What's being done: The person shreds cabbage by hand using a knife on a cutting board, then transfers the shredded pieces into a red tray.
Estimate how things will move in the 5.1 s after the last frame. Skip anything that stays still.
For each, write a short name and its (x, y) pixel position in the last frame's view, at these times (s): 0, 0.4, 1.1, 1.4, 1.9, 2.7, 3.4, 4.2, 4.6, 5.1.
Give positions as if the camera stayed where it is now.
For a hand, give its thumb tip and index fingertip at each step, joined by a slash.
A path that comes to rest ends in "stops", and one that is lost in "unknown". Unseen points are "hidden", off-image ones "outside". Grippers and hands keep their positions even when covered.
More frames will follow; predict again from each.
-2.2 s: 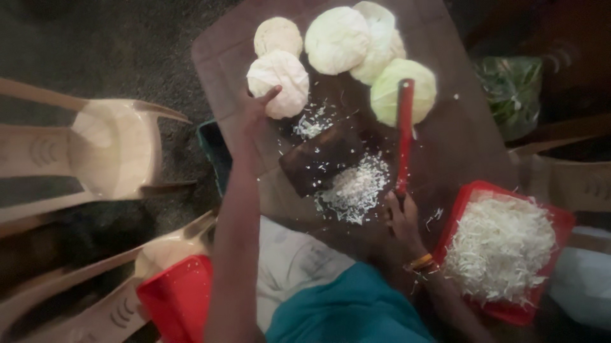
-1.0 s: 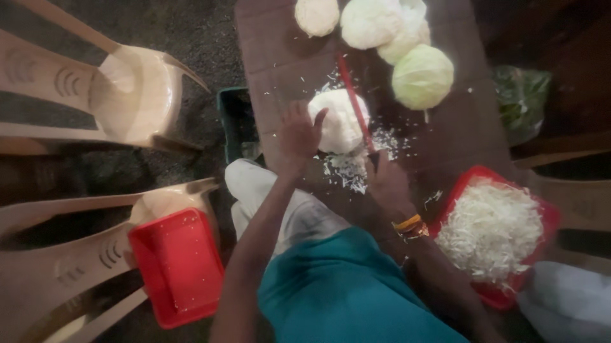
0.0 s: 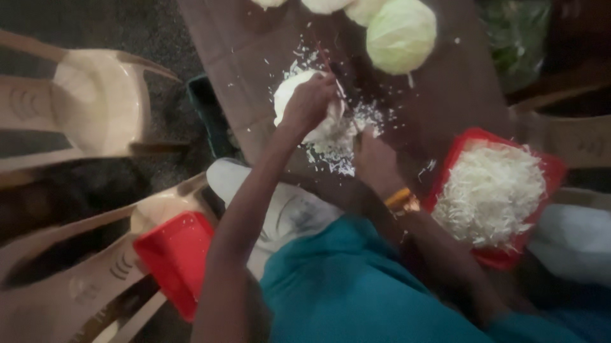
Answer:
long red-bladed knife: (340, 91) (334, 81) (333, 83) (331, 80) (330, 87) (323, 85) (323, 90) (327, 91) (330, 99) (324, 95)
white cabbage: (306, 104) (308, 109) (310, 107) (309, 106) (309, 108) (308, 109) (310, 111) (314, 108) (314, 114) (313, 110)
left hand: (318, 98)/(333, 96) (322, 93)/(339, 94) (320, 95)/(331, 95) (320, 94)/(330, 93) (319, 100)/(329, 100) (320, 95)/(322, 96) (318, 101)/(320, 102) (317, 98)/(318, 98) (318, 106)/(320, 102) (313, 99)/(314, 101)
right hand: (357, 140)/(366, 135) (352, 128)/(358, 125) (351, 133)/(361, 128) (347, 128)/(356, 120) (347, 136)/(357, 131) (339, 141)/(352, 122) (340, 136)/(350, 118) (344, 135)/(351, 114) (347, 142)/(358, 132) (339, 133)/(345, 124)

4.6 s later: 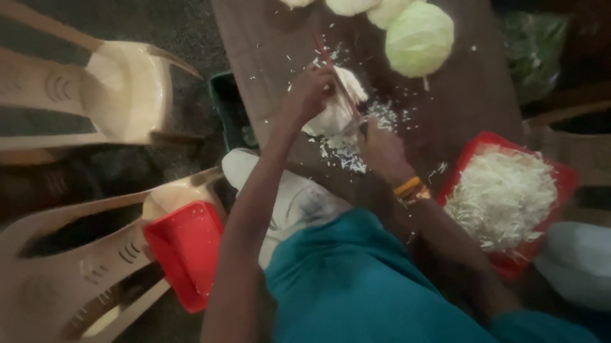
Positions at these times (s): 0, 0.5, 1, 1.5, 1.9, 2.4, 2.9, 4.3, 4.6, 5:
long red-bladed knife: (343, 90) (337, 87) (341, 100) (336, 95) (339, 98) (339, 94) (336, 96) (327, 82) (325, 88) (327, 88)
left hand: (330, 94)/(333, 90) (326, 88)/(327, 90) (326, 93)/(329, 88) (326, 90)/(329, 89) (320, 89)/(326, 88) (323, 88)/(325, 89) (324, 91)/(324, 89) (316, 88)/(324, 86) (310, 94)/(321, 91) (309, 93)/(317, 90)
right hand: (357, 132)/(368, 124) (349, 125)/(356, 117) (356, 144)/(367, 140) (345, 129)/(353, 120) (356, 146)/(364, 140) (346, 129)/(354, 119) (348, 139)/(360, 130) (340, 130)/(351, 122) (342, 133)/(353, 121) (340, 128)/(344, 120)

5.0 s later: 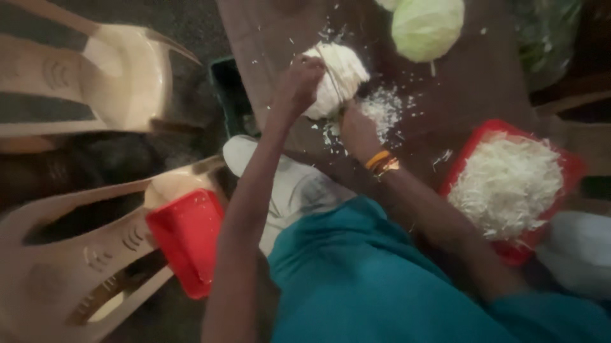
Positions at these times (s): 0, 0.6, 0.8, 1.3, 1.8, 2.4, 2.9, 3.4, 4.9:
long red-bladed knife: (330, 75) (330, 81) (328, 78) (323, 85) (298, 70) (380, 44) (406, 37) (373, 53) (351, 62)
white cabbage: (329, 81) (327, 83) (328, 82) (313, 82) (261, 72) (265, 28) stops
left hand: (311, 80)/(319, 77) (312, 79)/(318, 77) (313, 77)/(319, 75) (296, 86)/(283, 84) (250, 71)/(247, 73) (264, 27)/(231, 28) (330, 65)/(360, 47) (343, 70)/(321, 48) (331, 71)/(339, 61)
right hand: (342, 117)/(347, 109) (350, 129)/(355, 122) (348, 130)/(351, 111) (335, 131)/(344, 114) (319, 125)/(330, 119) (371, 106)/(375, 106) (383, 105)/(384, 105) (369, 112)/(379, 106) (361, 96)/(372, 82)

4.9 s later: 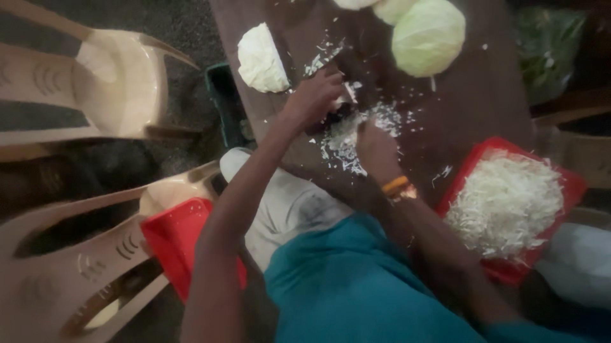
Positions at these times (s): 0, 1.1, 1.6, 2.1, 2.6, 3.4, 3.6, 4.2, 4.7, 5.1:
long red-bladed knife: (351, 95) (341, 90) (339, 92) (341, 95) (340, 97) (340, 94) (340, 85) (339, 90) (341, 99) (343, 95)
sliced white cabbage portion: (339, 94) (341, 92) (341, 92) (343, 94) (341, 96) (341, 94) (340, 91) (338, 91) (339, 88) (342, 81)
left hand: (332, 105)/(340, 96) (330, 107)/(331, 101) (333, 107)/(331, 103) (328, 111)/(334, 99) (330, 111)/(332, 100) (328, 112)/(333, 96) (334, 109)/(336, 89) (329, 109)/(324, 91) (321, 101)/(323, 87) (317, 94)/(329, 81)
right hand: (362, 129)/(374, 115) (348, 122)/(360, 112) (351, 124)/(357, 113) (352, 130)/(363, 114) (351, 130)/(361, 118) (344, 137)/(362, 111) (349, 130)/(360, 122) stops

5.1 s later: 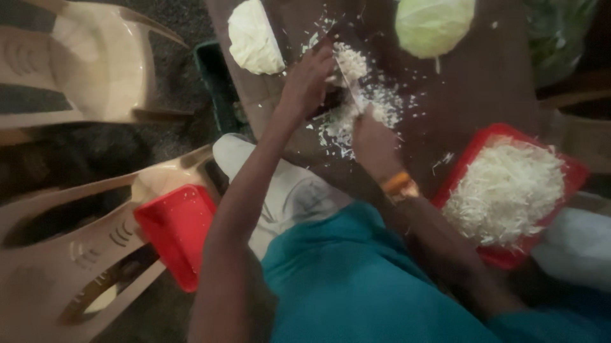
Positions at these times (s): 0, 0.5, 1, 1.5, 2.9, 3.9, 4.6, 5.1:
long red-bladed knife: (346, 81) (346, 84) (342, 84) (336, 82) (326, 65) (330, 77) (329, 80) (327, 81)
sliced white cabbage portion: (346, 66) (347, 67) (344, 68) (338, 67) (332, 68) (335, 69) (333, 60) (332, 62)
left hand: (318, 80)/(331, 66) (317, 81)/(328, 71) (315, 84)/(333, 71) (316, 84)/(322, 74) (316, 99)/(313, 63) (316, 96)/(319, 86) (313, 90)/(319, 80) (313, 91)/(317, 80)
right hand: (356, 120)/(367, 112) (357, 127)/(371, 114) (352, 125)/(366, 109) (351, 123)/(363, 115) (338, 105)/(348, 97) (344, 107)/(351, 101) (348, 124)/(358, 116) (347, 127)/(356, 120)

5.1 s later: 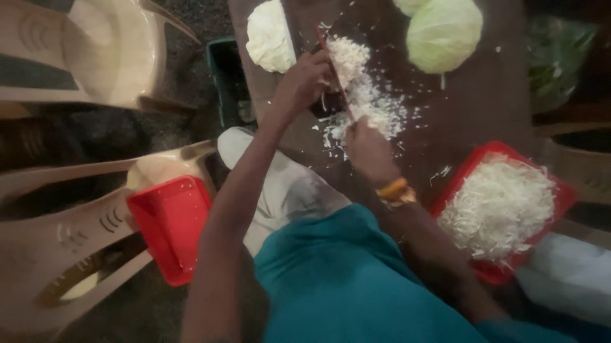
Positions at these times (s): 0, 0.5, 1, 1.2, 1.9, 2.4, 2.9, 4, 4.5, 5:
long red-bladed knife: (338, 82) (339, 79) (336, 71) (334, 64) (348, 60) (348, 62) (346, 64) (337, 80) (334, 78) (327, 71)
sliced white cabbage portion: (346, 63) (346, 64) (344, 65) (344, 64) (336, 62) (337, 60) (331, 63) (338, 60) stops
left hand: (324, 90)/(329, 79) (325, 94)/(334, 81) (327, 107)/(335, 71) (329, 94)/(340, 75) (320, 95)/(323, 60) (328, 78)/(313, 52) (327, 91)/(317, 75) (317, 85)/(318, 82) stops
right hand: (353, 128)/(362, 123) (346, 119)/(356, 114) (347, 118)/(360, 110) (346, 116)/(358, 110) (356, 113)/(365, 110) (358, 116)/(366, 111) (355, 118)/(362, 119) (351, 123)/(361, 120) (347, 122)/(357, 118) (344, 112)/(353, 110)

